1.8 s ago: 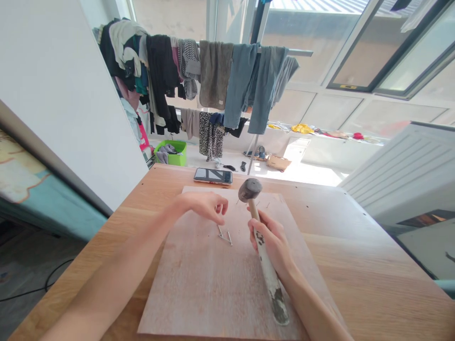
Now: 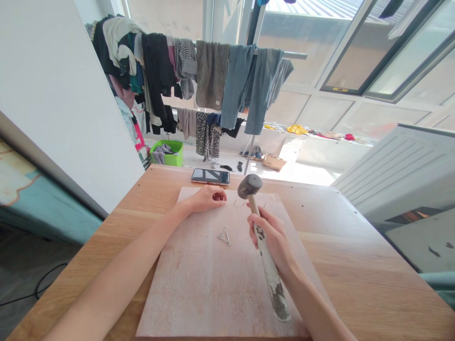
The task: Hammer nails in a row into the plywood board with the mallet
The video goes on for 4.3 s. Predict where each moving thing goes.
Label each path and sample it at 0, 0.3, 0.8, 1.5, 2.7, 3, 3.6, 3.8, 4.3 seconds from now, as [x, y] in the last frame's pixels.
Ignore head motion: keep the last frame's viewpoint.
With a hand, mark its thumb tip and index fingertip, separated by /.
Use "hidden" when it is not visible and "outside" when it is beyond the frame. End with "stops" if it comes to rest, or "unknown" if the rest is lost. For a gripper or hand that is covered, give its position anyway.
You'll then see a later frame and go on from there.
rubber mallet with white handle: [262, 242] [250, 238] [247, 241] [249, 242] [250, 243] [245, 245] [240, 246] stops
steel nail: [223, 232] [223, 232] [223, 232] [223, 232] [216, 196] [218, 199] stops
left hand: [223, 203]/[225, 203] [223, 202]/[224, 202] [227, 202]/[226, 203] [218, 217]/[224, 212] [217, 200]/[219, 199] stops
right hand: [251, 214]/[253, 223] [242, 212]/[244, 221] [239, 217]/[236, 220] [241, 216]/[242, 226] [241, 216]/[243, 225] [235, 218]/[235, 225] [228, 221]/[229, 228] [227, 221]/[228, 229] [230, 220]/[231, 228]

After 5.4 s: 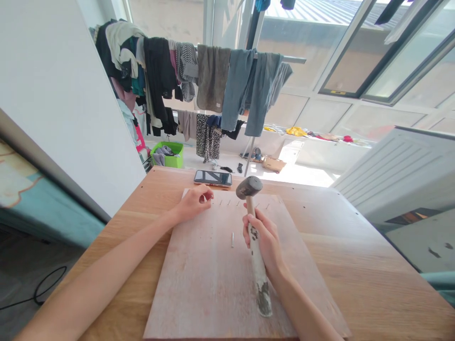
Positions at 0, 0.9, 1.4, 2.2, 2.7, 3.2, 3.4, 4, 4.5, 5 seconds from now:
rubber mallet with white handle: [255, 242] [242, 235] [235, 240] [233, 243] [233, 244] [233, 244] [236, 238] [252, 229] [252, 230] [239, 235]
steel nail: [232, 240] [232, 240] hidden hidden hidden hidden hidden hidden [213, 200] [206, 201]
left hand: [209, 203]/[211, 202] [212, 202]/[213, 203] [212, 203]/[213, 204] [212, 203]/[214, 203] [213, 203]/[214, 204] [213, 203]/[214, 204] [215, 203]/[213, 200] [238, 243]/[235, 249] [214, 203]/[218, 203] [204, 201]/[205, 201]
right hand: [247, 215]/[243, 212] [234, 212]/[235, 220] [225, 217]/[227, 225] [222, 219]/[223, 226] [222, 220]/[224, 227] [222, 220]/[222, 225] [229, 215]/[230, 222] [252, 207]/[250, 208] [251, 207]/[250, 213] [234, 211]/[233, 215]

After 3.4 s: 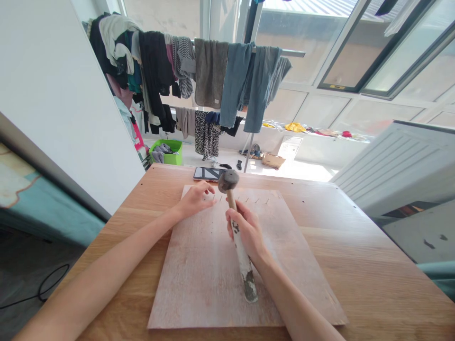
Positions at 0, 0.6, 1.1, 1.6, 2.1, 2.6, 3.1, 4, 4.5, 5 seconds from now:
rubber mallet with white handle: [237, 232] [252, 224] [252, 225] [239, 230] [227, 237] [228, 239] [262, 261] [280, 261] stops
plywood board: [235, 247] [235, 247] [235, 247] [235, 247] [235, 247] [235, 247] [235, 247] [262, 248] [358, 254] [328, 251]
steel nail: hidden hidden [213, 195] [206, 197] stops
left hand: [215, 199]/[213, 196] [238, 238]/[236, 243] [214, 198]/[218, 199] [204, 197]/[205, 197] [205, 199]/[207, 194] [205, 200]/[207, 195] [199, 195]/[200, 187] [212, 272]/[214, 252] [317, 304]/[314, 268] [270, 277]/[271, 256]
right hand: [229, 210]/[230, 217] [252, 201]/[250, 203] [251, 201]/[250, 207] [234, 206]/[233, 210] [216, 213]/[214, 219] [216, 215]/[214, 221] [264, 229]/[254, 229] [345, 290]/[328, 270] unknown

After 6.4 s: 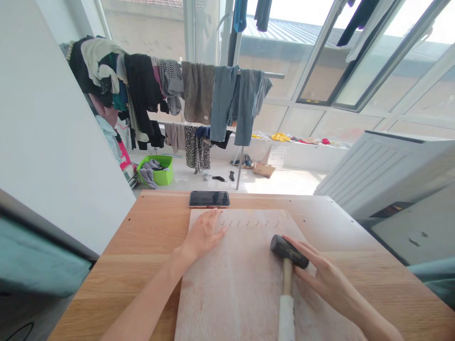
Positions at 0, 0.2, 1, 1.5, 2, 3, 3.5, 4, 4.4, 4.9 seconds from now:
rubber mallet with white handle: [287, 284] [282, 279] [276, 295] [277, 301] stops
plywood board: [252, 273] [253, 274] [250, 296] stops
steel nail: [230, 224] [230, 224] [230, 224] [230, 224] [230, 224] [230, 224] [230, 224] [225, 231] hidden hidden
steel nail: [223, 224] [223, 224] [223, 224] [223, 224] [223, 224] [223, 224] [219, 232] hidden hidden hidden
left hand: [225, 227]/[224, 212] [225, 228]/[224, 213] [217, 240]/[217, 223] [228, 227]/[225, 218] [208, 239]/[215, 232] [213, 234]/[217, 233] [216, 237]/[218, 236] [223, 234]/[224, 235] [224, 234]/[227, 235] [232, 231]/[235, 233]
right hand: [295, 262]/[282, 237] [297, 255]/[290, 233] [303, 269]/[290, 242] [279, 209]/[274, 196] [276, 227]/[266, 211] [270, 231]/[255, 217] [268, 228]/[251, 213] [259, 230]/[243, 216] [252, 229]/[237, 217] [251, 229]/[234, 216]

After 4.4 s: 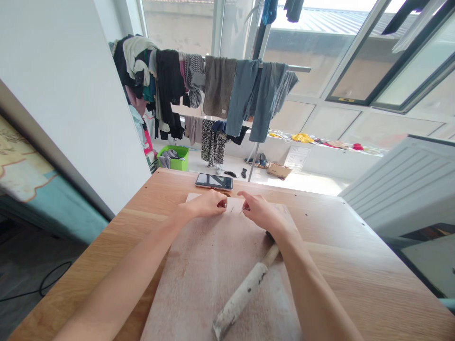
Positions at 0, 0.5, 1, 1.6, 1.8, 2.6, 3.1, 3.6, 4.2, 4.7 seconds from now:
left hand: [222, 209]/[224, 211] [229, 208]/[231, 210] [230, 208]/[232, 213] [234, 208]/[234, 211] [231, 213]/[234, 215] [230, 216]/[233, 215] [226, 223]/[231, 221] [226, 211]/[225, 208] [221, 262]/[214, 244] [212, 279]/[209, 274]
right hand: [248, 210]/[236, 198] [247, 209]/[233, 196] [242, 208]/[228, 196] [241, 209]/[229, 198] [240, 213]/[228, 206] [239, 213]/[234, 211] [230, 220]/[226, 215] [234, 215]/[226, 200] [236, 239]/[224, 238] [262, 293]/[252, 274]

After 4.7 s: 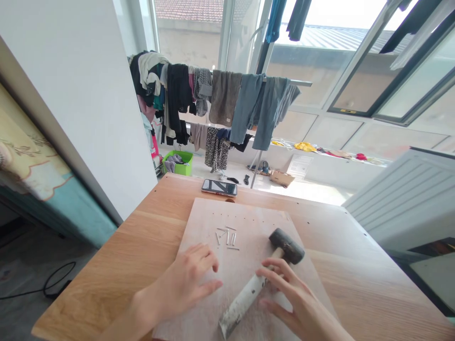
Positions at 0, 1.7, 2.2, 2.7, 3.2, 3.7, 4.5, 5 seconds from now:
rubber mallet with white handle: [262, 275] [262, 275] [262, 275] [262, 275] [237, 282] [289, 278] [300, 266] [308, 265]
plywood board: [240, 265] [176, 252] [211, 262] [237, 266] stops
steel nail: hidden hidden hidden hidden hidden hidden [263, 224] [275, 227]
left hand: [218, 279]/[215, 275] [88, 251]/[93, 251] [130, 276]/[132, 269] [175, 268]/[176, 257] [221, 239]/[224, 240] [226, 237]/[227, 237] [258, 222]/[262, 223] [269, 229]/[276, 230]
right hand: [265, 296]/[256, 277] [231, 296]/[229, 265] [289, 298]/[282, 281] [268, 302]/[263, 278] [228, 274]/[228, 283] [279, 260]/[290, 261] [282, 234]/[280, 236] [294, 230]/[290, 238]

